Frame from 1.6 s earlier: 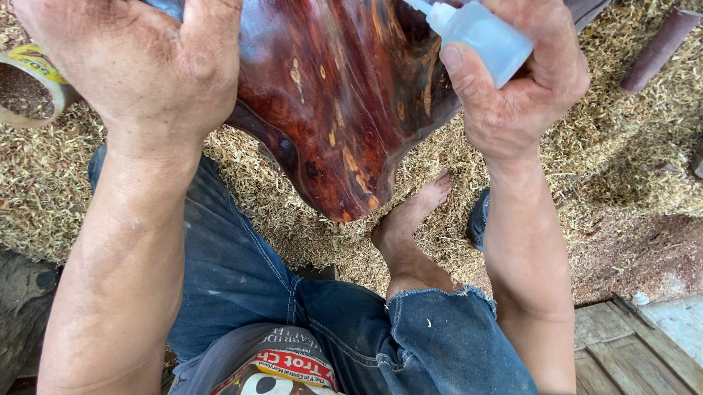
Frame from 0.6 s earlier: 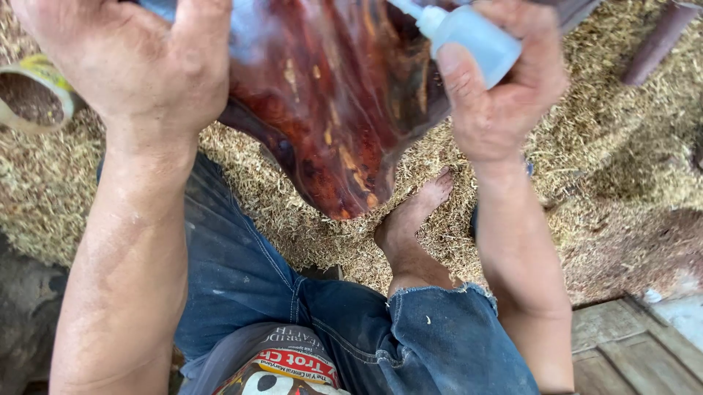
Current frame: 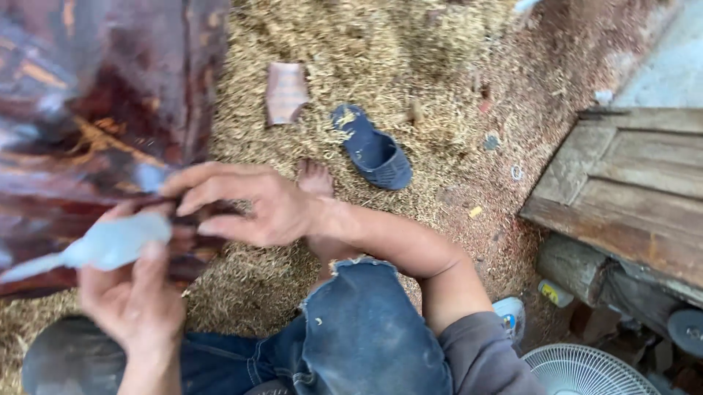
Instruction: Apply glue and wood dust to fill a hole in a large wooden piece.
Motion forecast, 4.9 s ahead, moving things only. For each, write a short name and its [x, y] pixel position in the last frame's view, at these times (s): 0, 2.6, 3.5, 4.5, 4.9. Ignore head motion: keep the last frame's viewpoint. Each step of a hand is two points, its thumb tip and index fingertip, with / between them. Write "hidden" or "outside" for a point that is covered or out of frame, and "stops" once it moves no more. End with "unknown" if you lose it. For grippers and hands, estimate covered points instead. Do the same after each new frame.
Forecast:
translucent plastic glue bottle: [115, 242] outside outside outside outside
left hand: [154, 241]/[125, 214] outside outside outside outside
right hand: [208, 220]/[199, 204] outside outside [26, 355]/outside [46, 322]/outside

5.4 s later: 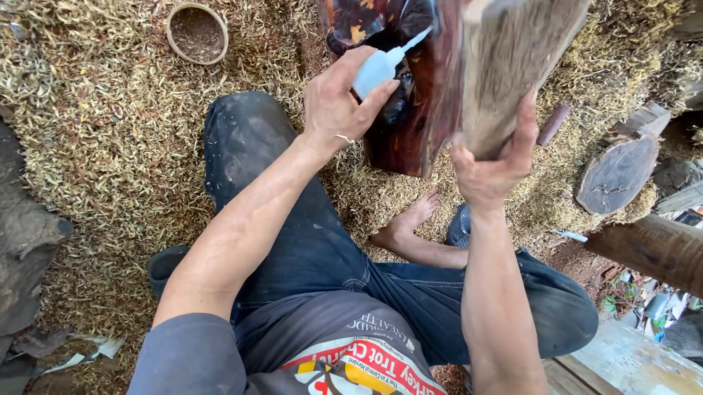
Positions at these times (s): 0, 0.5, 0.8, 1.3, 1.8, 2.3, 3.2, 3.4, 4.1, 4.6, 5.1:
gray wedge-shaped wood block: [511, 66] [441, 65] [445, 64] [528, 100] [519, 89] [536, 80] [490, 71] [497, 80] [535, 74] [499, 67] [496, 70]
left hand: [393, 83]/[377, 51] [371, 57]/[373, 86] [378, 61]/[377, 74] [386, 66]/[371, 46] [392, 77]/[371, 45] [392, 81]/[370, 43] [389, 73]/[366, 43] [387, 73]/[370, 49] [368, 56]/[371, 90] [370, 64]/[372, 77] [388, 79]/[365, 44]
right hand: [456, 134]/[525, 96] [442, 128]/[483, 82] [446, 130]/[486, 83] [516, 167]/[487, 117] [543, 148]/[484, 127] [479, 153]/[483, 137] [460, 134]/[462, 120] [457, 139]/[456, 126] [474, 131]/[471, 120] [467, 123]/[466, 111] [466, 125]/[468, 115]

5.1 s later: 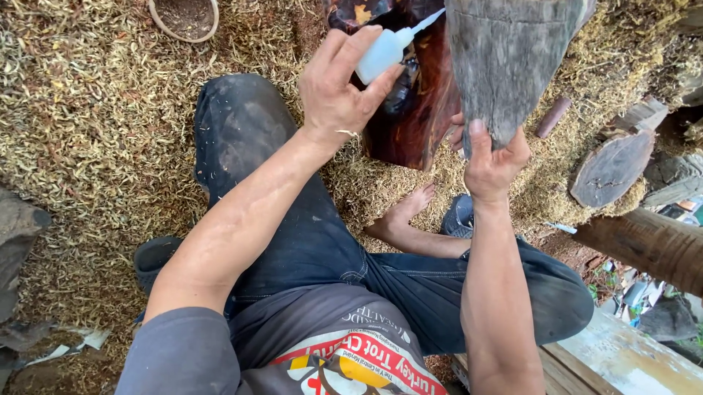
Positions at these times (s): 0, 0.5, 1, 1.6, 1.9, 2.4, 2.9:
translucent plastic glue bottle: [381, 54] [372, 61] [428, 149] [576, 176] [594, 165] [594, 154] [577, 151]
gray wedge-shaped wood block: [509, 60] [647, 79] [600, 163] [571, 210] stops
left hand: [396, 69]/[373, 29] [388, 79]/[365, 42] [440, 162]/[422, 131] [571, 143]/[596, 86] unknown
right hand: [476, 120]/[478, 108] [635, 106]/[649, 86] [565, 183]/[637, 171] [557, 185]/[577, 164] [586, 176]/[597, 161] [587, 166]/[595, 151] [582, 162]/[579, 149]

